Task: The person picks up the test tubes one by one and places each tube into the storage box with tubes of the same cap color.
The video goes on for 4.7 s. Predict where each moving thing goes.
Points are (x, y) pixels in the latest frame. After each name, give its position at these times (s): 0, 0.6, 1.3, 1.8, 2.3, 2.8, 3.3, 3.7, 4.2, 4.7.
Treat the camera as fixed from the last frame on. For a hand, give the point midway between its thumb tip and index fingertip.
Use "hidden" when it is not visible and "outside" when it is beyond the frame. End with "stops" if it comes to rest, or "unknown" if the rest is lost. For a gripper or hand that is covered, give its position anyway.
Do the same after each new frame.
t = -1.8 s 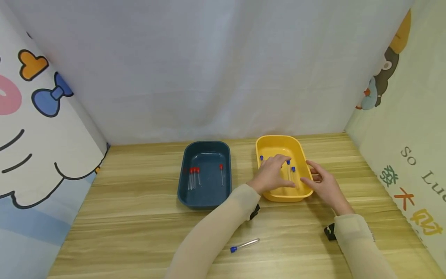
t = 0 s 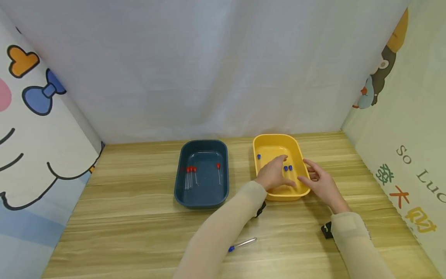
left hand: (285, 167) (288, 164) (286, 161) (281, 163) (272, 172) (263, 180) (255, 189) (252, 200) (245, 218) (245, 224)

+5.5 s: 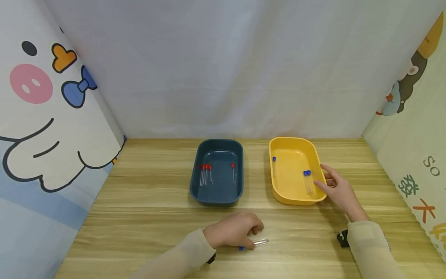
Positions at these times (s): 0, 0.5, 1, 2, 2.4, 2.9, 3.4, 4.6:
clear test tube with blue cap: (254, 244) (254, 241) (259, 230) (266, 216) (266, 211) (266, 201) (269, 201) (272, 179)
left hand: (254, 232) (253, 233) (256, 224) (262, 214) (263, 208) (265, 201) (267, 197) (270, 168)

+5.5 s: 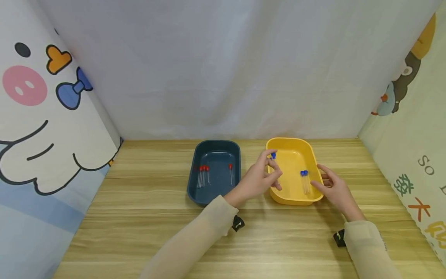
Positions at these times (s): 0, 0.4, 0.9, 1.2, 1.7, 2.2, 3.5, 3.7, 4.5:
clear test tube with blue cap: (275, 169) (279, 169) (284, 168) (290, 170) (295, 173) (295, 177) (293, 182) stops
left hand: (275, 160) (279, 164) (283, 166) (288, 168) (291, 171) (292, 176) (295, 173) (294, 169) (287, 167)

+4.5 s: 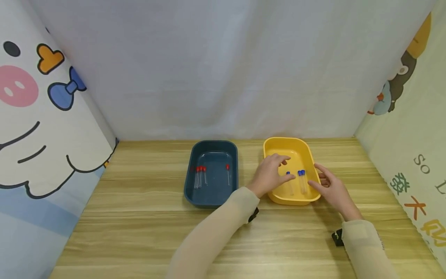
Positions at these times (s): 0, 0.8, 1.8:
left hand: (285, 166) (246, 155) (203, 157)
right hand: (303, 170) (302, 165) (296, 162)

